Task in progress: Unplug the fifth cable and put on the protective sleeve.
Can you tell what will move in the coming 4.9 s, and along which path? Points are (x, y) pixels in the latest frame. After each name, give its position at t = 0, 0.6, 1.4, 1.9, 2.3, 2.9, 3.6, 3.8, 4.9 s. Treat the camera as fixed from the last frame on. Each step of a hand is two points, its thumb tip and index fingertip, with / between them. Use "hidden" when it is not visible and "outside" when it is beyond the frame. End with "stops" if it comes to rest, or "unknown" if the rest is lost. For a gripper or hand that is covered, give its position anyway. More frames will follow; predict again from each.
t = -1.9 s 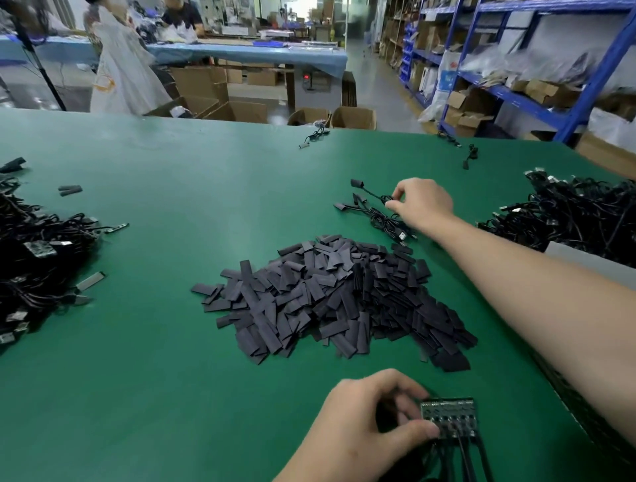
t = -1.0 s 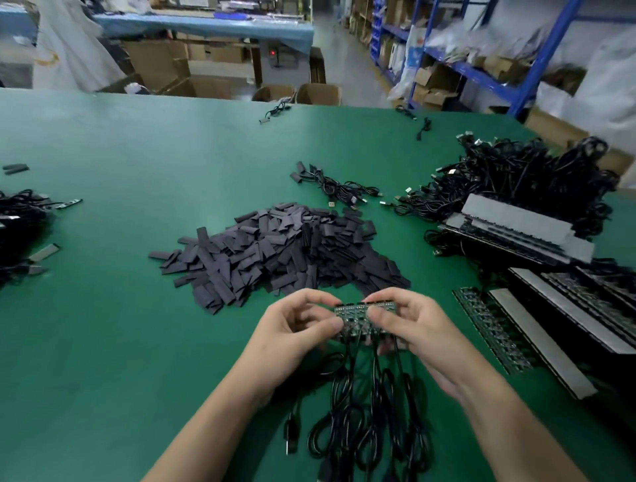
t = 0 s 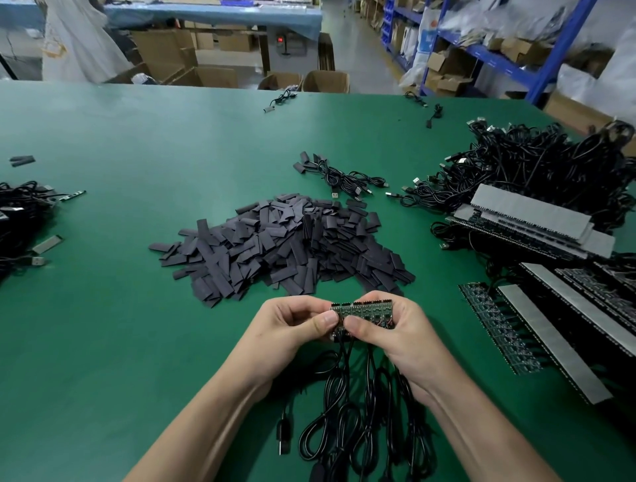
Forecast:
black USB cable with small circuit board: (338, 388) (336, 388) (343, 373) (442, 361) (404, 379) (407, 370) (400, 397) (405, 386) (407, 390)
flat black protective sleeve: hidden hidden hidden hidden (229, 279) (313, 284) (324, 317) (316, 303) (322, 317)
left hand: (336, 318)/(343, 318) (337, 314)/(345, 316) (337, 313)/(339, 310) (245, 273)/(234, 253) (240, 274)/(234, 268) (295, 281)/(309, 279) (337, 322)/(339, 306) (323, 305)/(326, 292) (332, 325)/(333, 308)
right hand: (342, 322)/(344, 312) (341, 323)/(345, 312) (341, 318)/(331, 319) (437, 264)/(433, 290) (355, 289)/(356, 314) (363, 285)/(355, 300) (340, 306)/(345, 308) (360, 287)/(363, 314) (351, 315)/(361, 333)

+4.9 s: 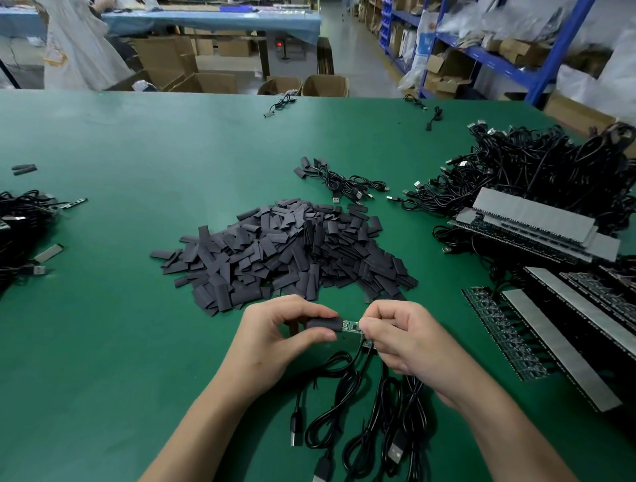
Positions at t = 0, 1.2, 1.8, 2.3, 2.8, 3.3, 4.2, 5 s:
black USB cable with small circuit board: (412, 400) (414, 404) (407, 414) (406, 410) (406, 410) (405, 408) (409, 408) (411, 410)
right hand: (354, 322)/(365, 341) (355, 316)/(356, 339) (349, 323)/(351, 330) (353, 313)/(347, 335) (350, 316)/(343, 334) (353, 316)/(347, 339) stops

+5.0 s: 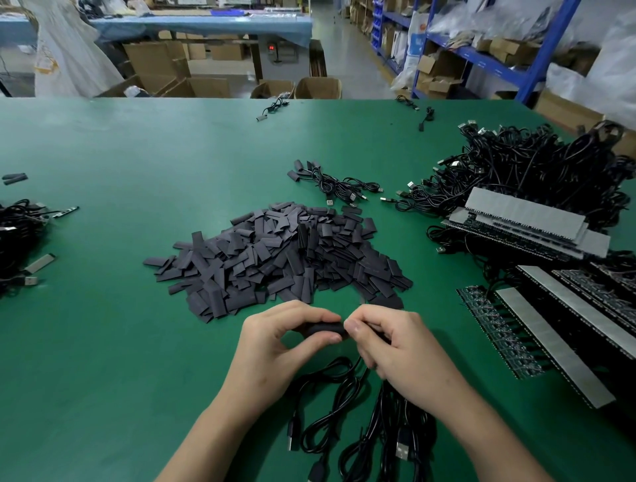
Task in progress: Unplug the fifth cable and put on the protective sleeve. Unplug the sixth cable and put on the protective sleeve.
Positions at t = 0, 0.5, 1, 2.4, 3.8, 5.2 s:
black USB cable with small circuit board: (405, 413) (407, 414) (409, 418) (361, 294) (331, 181) (331, 181)
flat black protective sleeve: (324, 329) (326, 304) (324, 308) (282, 282) hidden hidden
black USB cable with small circuit board: (324, 376) (324, 376) (324, 376) (324, 376) (330, 338) (320, 408)
left hand: (336, 333)/(338, 317) (336, 322)/(316, 284) (340, 326)/(321, 286) (290, 295)/(273, 271) (332, 334)/(335, 313) (340, 325)/(342, 333)
right hand: (346, 322)/(345, 345) (348, 319)/(335, 329) (343, 322)/(328, 328) (354, 301)/(336, 304) (339, 304)/(328, 308) (342, 332)/(345, 330)

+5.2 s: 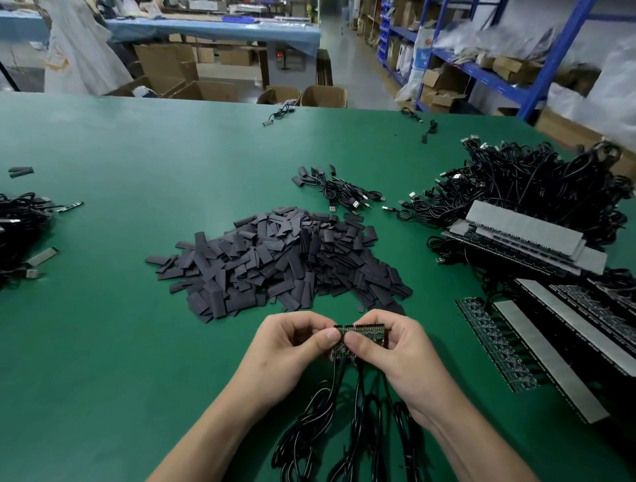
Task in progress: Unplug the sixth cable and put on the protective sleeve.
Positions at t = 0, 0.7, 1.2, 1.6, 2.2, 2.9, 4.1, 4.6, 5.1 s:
black USB cable with small circuit board: (316, 412) (322, 392) (426, 400) (407, 424) (407, 425) (406, 424) (413, 414) (418, 417) (421, 420)
flat black protective sleeve: hidden hidden (213, 291) (226, 289) (328, 344) (327, 333) (333, 335) (332, 341) (331, 344)
left hand: (340, 330)/(341, 338) (330, 323)/(331, 325) (227, 293)/(206, 282) (237, 296)/(235, 280) (336, 346)/(328, 333) (338, 338)/(344, 329) (337, 341)/(338, 324) (340, 345)/(343, 330) (338, 350)/(343, 336)
right hand: (341, 337)/(344, 336) (332, 334)/(326, 336) (383, 311)/(373, 334) (348, 335)/(334, 349) (344, 335)/(341, 344) (353, 324)/(351, 335) (363, 331)/(357, 350) (355, 336)/(360, 358) (354, 340)/(357, 363)

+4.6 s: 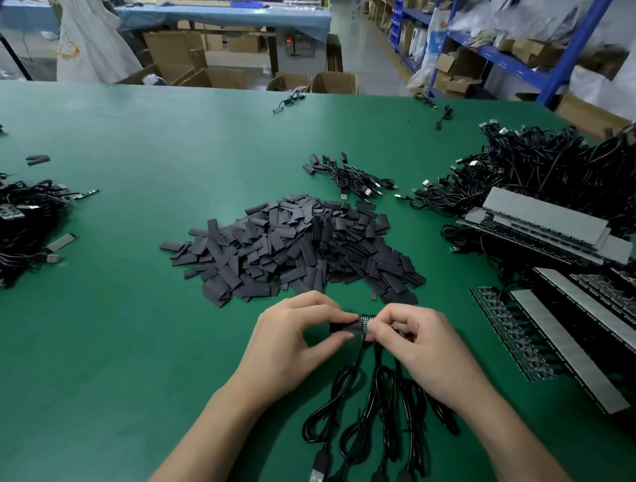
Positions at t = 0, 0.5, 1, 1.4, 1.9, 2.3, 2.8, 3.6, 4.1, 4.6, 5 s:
black USB cable with small circuit board: (432, 403) (435, 406) (437, 405) (437, 405) (437, 404) (437, 404) (430, 395) (428, 389) (434, 399) (439, 400) (421, 394)
flat black protective sleeve: (345, 327) (344, 330) (344, 329) (344, 328) (346, 330) (346, 333) (344, 328) (344, 326) (347, 332) (348, 334) (350, 309)
left hand: (353, 331)/(356, 317) (351, 336)/(356, 323) (349, 334)/(354, 319) (355, 336)/(355, 319) (359, 336)/(358, 320) (360, 339)/(359, 324) (358, 333)/(357, 319) (358, 330)/(355, 316) (360, 336)/(358, 321) (363, 337)/(358, 323) (356, 319)/(341, 288)
right hand: (368, 323)/(373, 344) (367, 327)/(370, 349) (368, 323)/(369, 345) (367, 323)/(366, 343) (367, 322)/(366, 343) (368, 323)/(369, 345) (374, 319)/(362, 324) (376, 327)/(369, 337) (373, 331)/(367, 344) (371, 333)/(365, 344) (367, 322)/(361, 339)

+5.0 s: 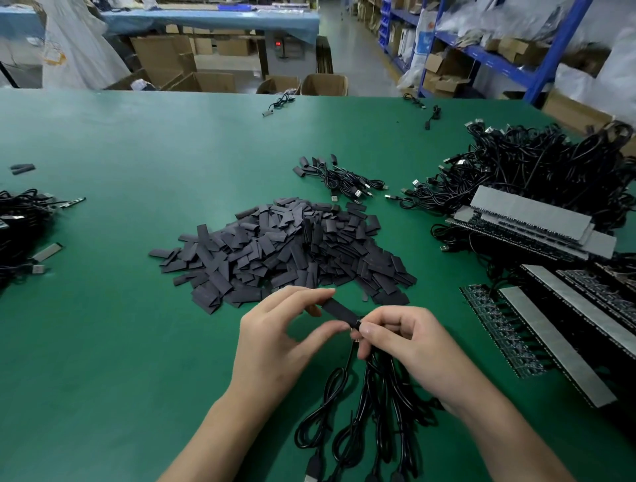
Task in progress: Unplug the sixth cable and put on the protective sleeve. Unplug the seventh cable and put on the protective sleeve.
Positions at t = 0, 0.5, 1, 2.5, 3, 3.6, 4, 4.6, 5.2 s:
circuit board strip with black cables: hidden hidden hidden (357, 325) (352, 316) (351, 311) (348, 316) stops
black USB cable with small circuit board: (409, 396) (405, 394) (404, 395) (370, 200) (331, 152) (337, 170) stops
flat black protective sleeve: (340, 312) (343, 307) (346, 308) hidden (311, 148) hidden hidden hidden hidden
left hand: (346, 322)/(331, 291) (341, 321)/(330, 288) (333, 308)/(331, 289) (369, 342)/(353, 306) (358, 328)/(351, 317) (346, 318)/(343, 310) (337, 314)/(334, 304) (330, 316)/(328, 306) (332, 317)/(337, 302)
right hand: (358, 325)/(352, 341) (356, 320)/(351, 339) (355, 322)/(353, 341) (369, 204)/(371, 217) (336, 154)/(339, 156) (336, 242)/(330, 254) (357, 295)/(352, 298) (396, 283)/(397, 337) (348, 306)/(346, 315)

